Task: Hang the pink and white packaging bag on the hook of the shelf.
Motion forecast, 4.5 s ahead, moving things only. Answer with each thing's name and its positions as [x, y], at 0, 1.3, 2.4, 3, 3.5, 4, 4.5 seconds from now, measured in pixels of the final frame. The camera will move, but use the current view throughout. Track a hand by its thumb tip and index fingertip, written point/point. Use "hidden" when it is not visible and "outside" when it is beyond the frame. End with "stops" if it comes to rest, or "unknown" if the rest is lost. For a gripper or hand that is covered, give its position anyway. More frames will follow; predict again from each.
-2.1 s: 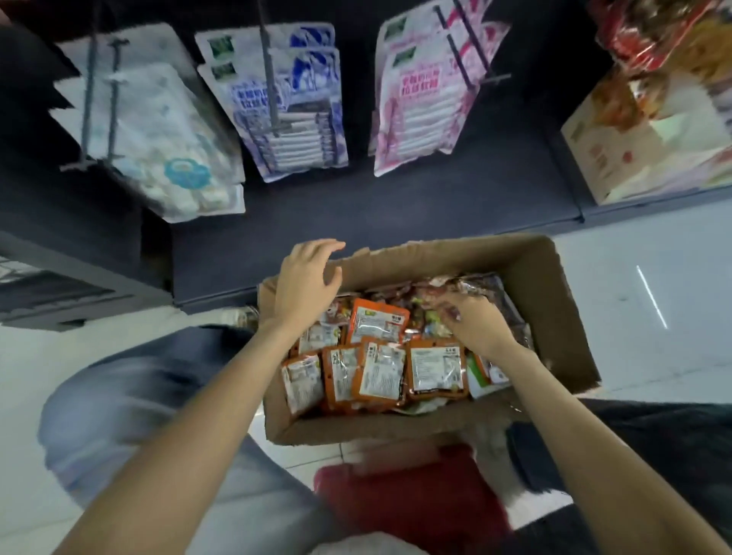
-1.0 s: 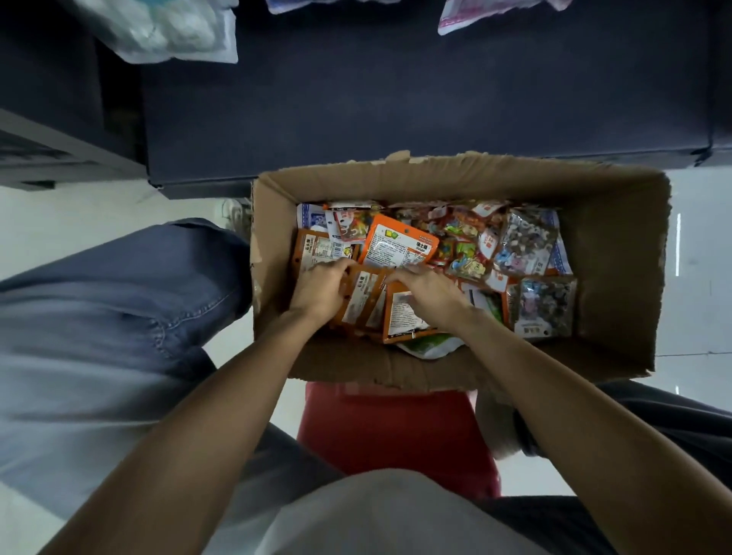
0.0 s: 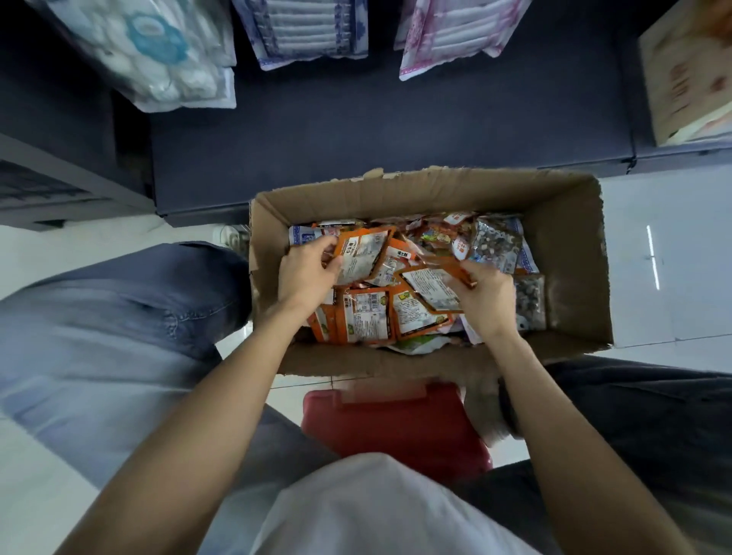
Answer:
brown-edged stone candy bag: [436, 286] [415, 243] [409, 150] [400, 128] hidden hidden hidden
brown-edged stone candy bag: hidden hidden [305, 162] [232, 140] outside hidden hidden
left hand: [342, 254]/[339, 241] [417, 232]/[383, 151] [310, 111]/[322, 141] [178, 96]/[186, 101] outside unknown
right hand: [446, 275]/[453, 276] [443, 241]/[447, 234] [431, 105]/[481, 93] [426, 40]/outside unknown

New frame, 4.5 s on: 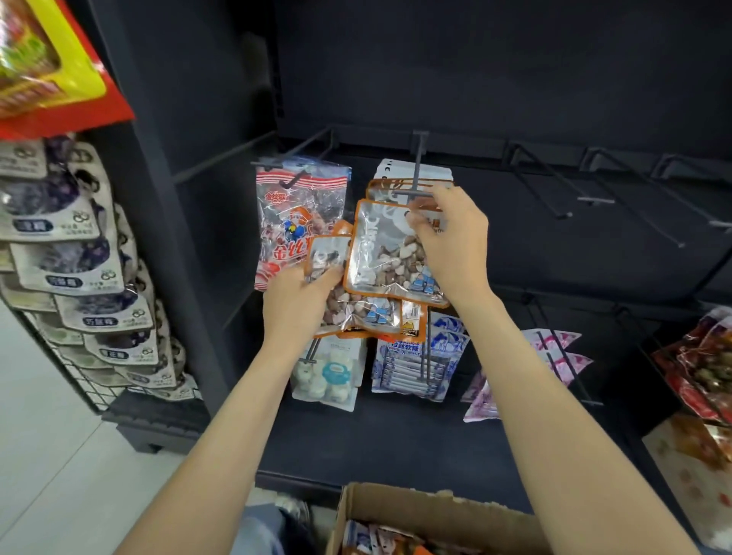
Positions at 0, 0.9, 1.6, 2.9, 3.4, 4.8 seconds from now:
brown-edged stone candy bag: [395, 253] [405, 223] [405, 223] [405, 223] hidden hidden
brown-edged stone candy bag: [350, 298] [338, 305] [457, 336] [423, 275] [404, 244] [432, 236]
brown-edged stone candy bag: hidden [408, 309] hidden [277, 276] [322, 283] [418, 355]
red-orange jelly bean bag: hidden hidden hidden [206, 274] [261, 279] [395, 295]
left hand: [340, 260]/[344, 274] [327, 288]/[331, 290] [423, 295]/[418, 298] [260, 297]/[232, 265] [307, 302]/[292, 272] [365, 311]/[365, 299]
right hand: [411, 212]/[409, 201] [448, 263]/[462, 241] [451, 310]/[480, 300] [469, 256]/[443, 239] [419, 226]/[420, 202] [425, 367]/[411, 345]

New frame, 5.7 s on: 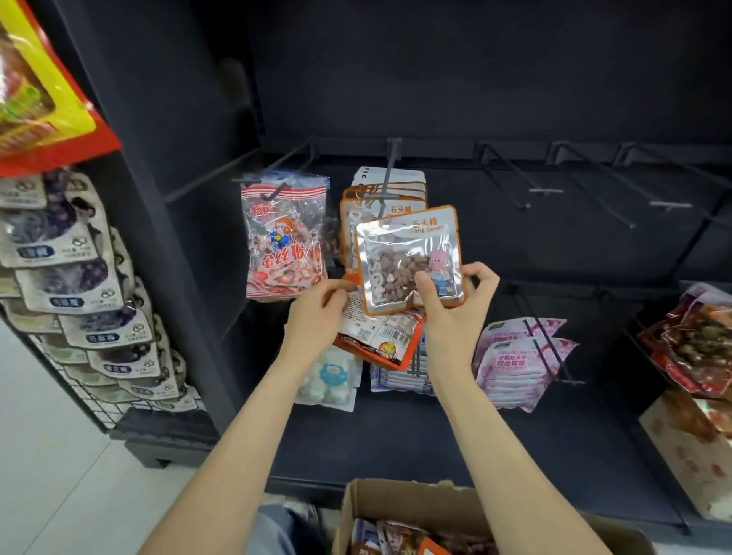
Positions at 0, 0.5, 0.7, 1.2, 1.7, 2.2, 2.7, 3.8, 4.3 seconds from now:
brown-edged stone candy bag: [409, 260] [381, 248] [380, 238] [383, 235] [383, 235] [383, 235] [383, 235] hidden hidden
brown-edged stone candy bag: hidden hidden hidden [320, 253] [345, 273] [381, 279] [378, 263] [382, 234] [378, 238]
red-orange jelly bean bag: [377, 332] [359, 315] [359, 298] [336, 309] [445, 307] [409, 307] [400, 319] [406, 308] [479, 283]
left hand: [343, 287]/[359, 286] [352, 261]/[345, 256] [352, 247]/[342, 248] [322, 278]/[320, 265] [335, 278]/[326, 247] [374, 259]/[385, 262] [360, 239]/[360, 238] [386, 236]/[358, 202] [441, 263]/[418, 257]
right hand: [420, 274]/[461, 269] [394, 261]/[419, 240] [389, 249]/[411, 235] [386, 293]/[408, 274] [440, 309]/[496, 254] [398, 314]/[402, 294] [401, 261]/[422, 260] [422, 272]/[429, 261] [500, 283]/[510, 272]

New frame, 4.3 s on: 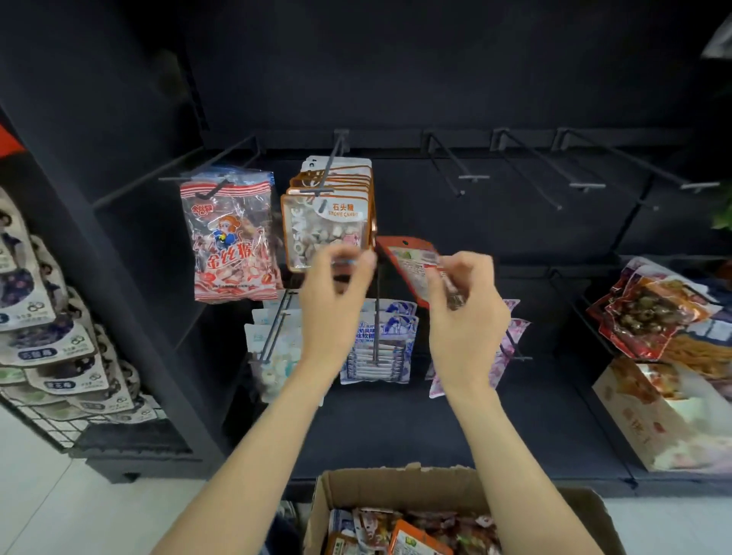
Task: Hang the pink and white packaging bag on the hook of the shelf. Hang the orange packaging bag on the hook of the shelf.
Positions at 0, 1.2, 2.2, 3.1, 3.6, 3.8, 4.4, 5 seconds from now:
red-orange jelly bean bag: [416, 270] [455, 231] [435, 198] stops
orange-edged bag of orange and yellow candy: [419, 542] [419, 542] [419, 542] [419, 542] outside outside [436, 497] [485, 455]
orange-edged bag of multicolored square candy: hidden hidden outside outside outside outside [429, 550] [452, 461]
left hand: [378, 252]/[359, 248] [433, 198]/[433, 184] [417, 396]/[422, 386] [315, 539]/[307, 504] outside outside [408, 493]/[407, 489] [418, 404]/[430, 430]
right hand: [436, 269]/[442, 258] [498, 217]/[498, 186] [458, 444]/[447, 434] outside/[406, 541] outside outside outside/[424, 502] [501, 447]/[496, 424]

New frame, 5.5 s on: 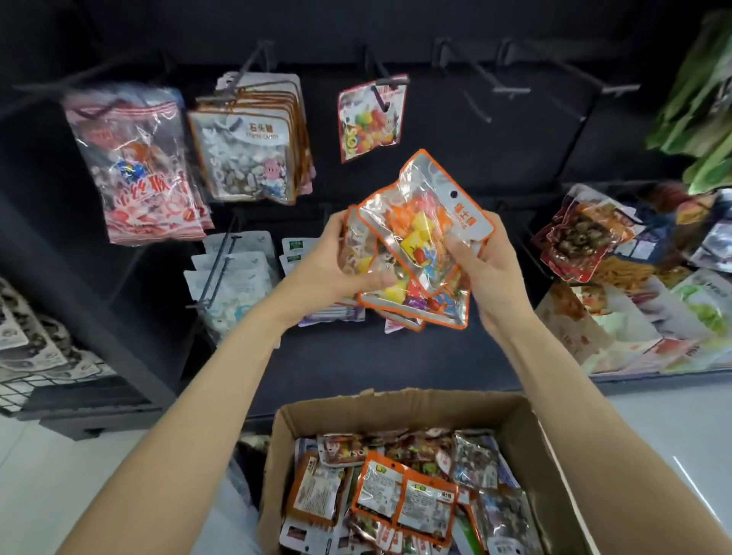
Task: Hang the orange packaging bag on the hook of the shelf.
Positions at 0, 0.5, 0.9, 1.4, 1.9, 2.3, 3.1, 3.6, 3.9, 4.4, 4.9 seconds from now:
orange-edged bag of orange and yellow candy: [426, 223] [445, 220] [540, 191] [493, 159] [493, 138] [505, 127] [500, 95] [500, 95] [500, 95] hidden hidden
orange-edged bag of multicolored square candy: [395, 272] [378, 251] [423, 169] [424, 205] [460, 215] [475, 183] [490, 185] [483, 153] [480, 154] [470, 127] [481, 97]
orange-edged bag of multicolored square candy: hidden [321, 238] [339, 156] [362, 176] [403, 178] [429, 150] [423, 204] [423, 196] [424, 196] [402, 200] [487, 156]
left hand: [402, 278]/[373, 218] [356, 252]/[323, 207] [384, 179]/[340, 126] [394, 207]/[372, 157] [421, 214]/[420, 178] [450, 181]/[437, 152] [453, 186]/[430, 180] [449, 163]/[420, 175] [448, 164]/[422, 174] [408, 178]/[397, 182] [478, 147]/[461, 113]
right hand: [447, 233]/[456, 219] [475, 230]/[473, 214] [568, 162]/[567, 162] [520, 130]/[525, 120] [519, 112]/[516, 117] [513, 119]/[510, 125] [504, 180]/[540, 152] [498, 137]/[495, 114] [493, 138]/[492, 115] [482, 151]/[499, 124] [524, 157]/[519, 137]

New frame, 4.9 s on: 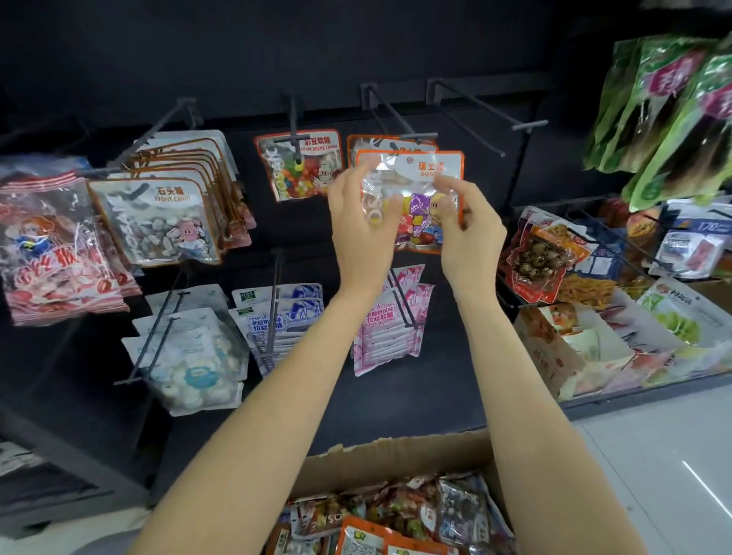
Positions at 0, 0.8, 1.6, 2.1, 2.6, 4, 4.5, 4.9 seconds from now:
orange-edged bag of multicolored square candy: [409, 200] [376, 142] stops
orange-edged bag of multicolored square candy: outside outside outside outside [387, 503] [394, 211] [402, 204] [398, 170]
orange-edged candy bag with white label: [355, 547] [355, 547] [355, 547] outside [311, 511] [339, 262] [348, 249] [342, 243]
left hand: [397, 193]/[374, 161] [375, 209]/[363, 161] [258, 503]/[251, 466] outside [306, 514]/[310, 520] [364, 202]/[357, 203] [366, 201]/[361, 196] [346, 197]/[346, 188]
right hand: [447, 198]/[440, 179] [408, 230]/[416, 176] outside/[396, 511] outside [403, 488]/[405, 498] [409, 206]/[432, 164] [408, 194]/[435, 162] [407, 172]/[424, 150]

